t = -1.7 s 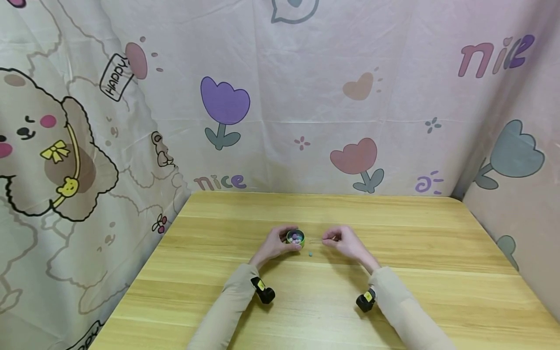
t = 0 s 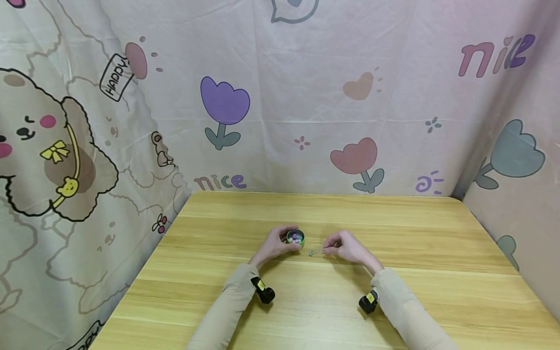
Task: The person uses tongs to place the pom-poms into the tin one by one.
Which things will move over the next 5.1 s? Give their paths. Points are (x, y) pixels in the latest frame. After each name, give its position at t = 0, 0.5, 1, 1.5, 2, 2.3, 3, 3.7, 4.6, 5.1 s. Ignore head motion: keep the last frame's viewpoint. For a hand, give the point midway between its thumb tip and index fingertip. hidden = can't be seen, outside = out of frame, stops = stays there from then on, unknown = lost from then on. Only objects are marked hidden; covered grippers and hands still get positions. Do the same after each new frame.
small clear tongs: (322, 251) (321, 251) (320, 250) (320, 248) (320, 247) (320, 246) (317, 240) (313, 234) (309, 231) (314, 232)
small teal pom-pom: (310, 254) (310, 254) (310, 252) (310, 251) (309, 250) (308, 248) (306, 243) (300, 236) (297, 234) hidden
right hand: (321, 255) (319, 253) (319, 253) (319, 252) (319, 250) (319, 248) (316, 244) (311, 237) stops

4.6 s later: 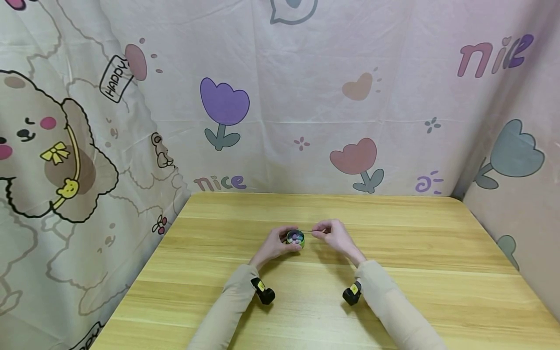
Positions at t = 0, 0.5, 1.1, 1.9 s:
small clear tongs: (309, 231) (314, 232) (329, 237) (335, 239)
right hand: (308, 235) (312, 236) (327, 241) (334, 244)

